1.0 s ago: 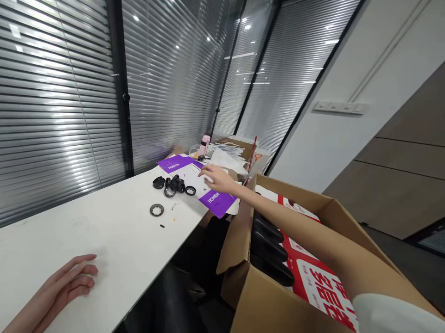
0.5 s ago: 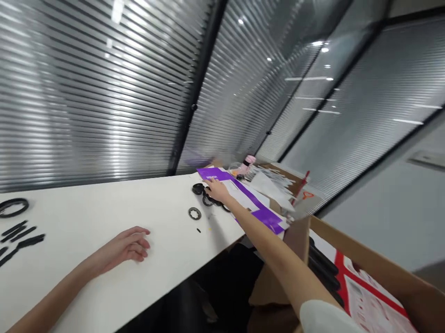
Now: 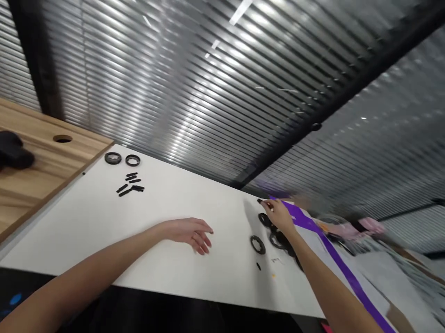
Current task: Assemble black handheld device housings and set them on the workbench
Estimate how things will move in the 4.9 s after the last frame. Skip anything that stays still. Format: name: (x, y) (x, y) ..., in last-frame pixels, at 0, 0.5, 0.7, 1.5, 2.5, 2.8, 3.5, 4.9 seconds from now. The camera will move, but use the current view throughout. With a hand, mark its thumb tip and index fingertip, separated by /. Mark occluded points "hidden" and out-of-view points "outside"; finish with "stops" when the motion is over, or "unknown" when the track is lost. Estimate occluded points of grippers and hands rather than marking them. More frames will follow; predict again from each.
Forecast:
black plastic ring: (267, 203) (179, 177) (175, 178) (175, 181) stops
left hand: (219, 234)/(211, 236) (181, 181)/(179, 174) (179, 183)/(177, 174) (177, 180)/(173, 176) (175, 173)/(170, 181) (177, 174)/(171, 180) (177, 178)/(172, 178) (177, 176)/(174, 184)
right hand: (257, 199)/(257, 203) (175, 184)/(173, 187) (177, 187)/(174, 191) (176, 187)/(173, 191) (175, 187)/(174, 194) (175, 187)/(175, 195) (178, 185)/(180, 195) (176, 186)/(173, 190)

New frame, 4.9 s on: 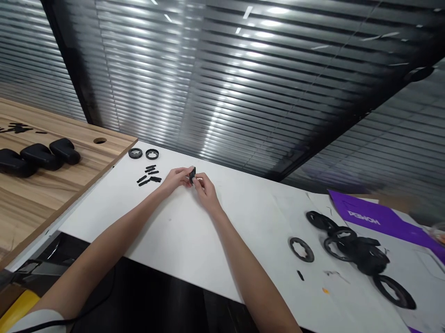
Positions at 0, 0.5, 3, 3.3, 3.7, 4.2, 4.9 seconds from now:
black plastic ring: (192, 175) (192, 174) (199, 178) (201, 176) (198, 180) (204, 185) (205, 193)
black handheld device housing: (14, 163) (14, 163) (174, 187) (194, 184) (191, 191) (190, 196) (190, 201)
left hand: (194, 167)/(193, 176) (194, 167)/(193, 174) (168, 169)/(162, 159) (187, 172)/(182, 168) (192, 177)/(192, 174) (198, 181)/(197, 179) (200, 185)/(202, 185)
right hand: (193, 177)/(192, 182) (193, 176)/(198, 186) (205, 168)/(195, 170) (200, 174)/(200, 164) (197, 182)/(192, 171) (210, 176)/(212, 161) (199, 178)/(191, 174)

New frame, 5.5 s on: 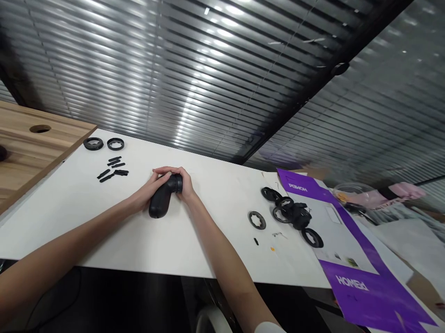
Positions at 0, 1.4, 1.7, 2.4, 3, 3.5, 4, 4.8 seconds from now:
black plastic ring: (179, 183) (177, 184) (178, 184) (178, 181) (176, 183) (177, 185) (178, 184) (170, 168)
black handheld device housing: (162, 196) (164, 197) (164, 198) (159, 191) (161, 196) (162, 199) (161, 198) (156, 178)
left hand: (171, 172)/(167, 172) (169, 172)/(169, 166) (169, 174)/(169, 166) (169, 170)/(169, 167) (170, 175)/(171, 169) (171, 175)/(174, 169) (169, 174)/(166, 165) (164, 165)/(159, 155)
right hand: (172, 165)/(159, 173) (172, 165)/(166, 176) (168, 165)/(164, 177) (172, 163)/(166, 166) (171, 165)/(165, 173) (171, 165)/(166, 175) (176, 167)/(167, 177) (172, 160)/(165, 170)

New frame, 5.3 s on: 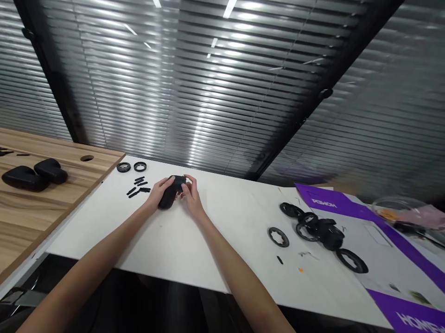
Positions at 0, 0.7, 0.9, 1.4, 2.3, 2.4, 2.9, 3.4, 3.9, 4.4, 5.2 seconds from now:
black plastic ring: (184, 183) (183, 184) (183, 185) (184, 184) (186, 192) (186, 192) (186, 192) (186, 192) (186, 192) hidden hidden
left hand: (176, 176)/(175, 184) (174, 179)/(173, 187) (173, 178)/(173, 187) (172, 179)/(175, 182) (169, 174)/(172, 184) (165, 172)/(172, 182) (167, 173)/(172, 182) (169, 176)/(173, 183) stops
right hand: (182, 184)/(182, 177) (181, 183)/(181, 181) (183, 182)/(181, 181) (184, 181)/(179, 179) (182, 192)/(176, 181) (177, 194)/(177, 182) (175, 197)/(177, 181) (176, 198)/(178, 181) (175, 196)/(179, 182) (175, 197)/(177, 183) (175, 200)/(175, 184)

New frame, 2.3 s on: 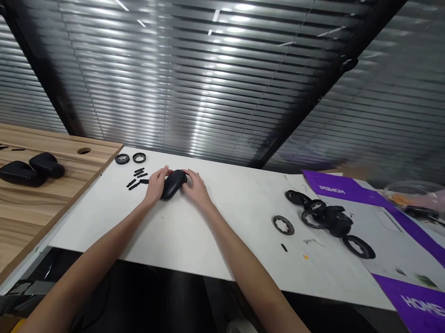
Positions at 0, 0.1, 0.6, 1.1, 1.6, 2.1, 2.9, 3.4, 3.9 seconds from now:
right hand: (184, 183)/(178, 172) (179, 185)/(178, 173) (177, 188)/(178, 171) (178, 189)/(179, 172) (177, 186)/(181, 173) (177, 187)/(178, 174) (177, 190)/(176, 175) (176, 190)/(175, 174) (180, 179)/(186, 167)

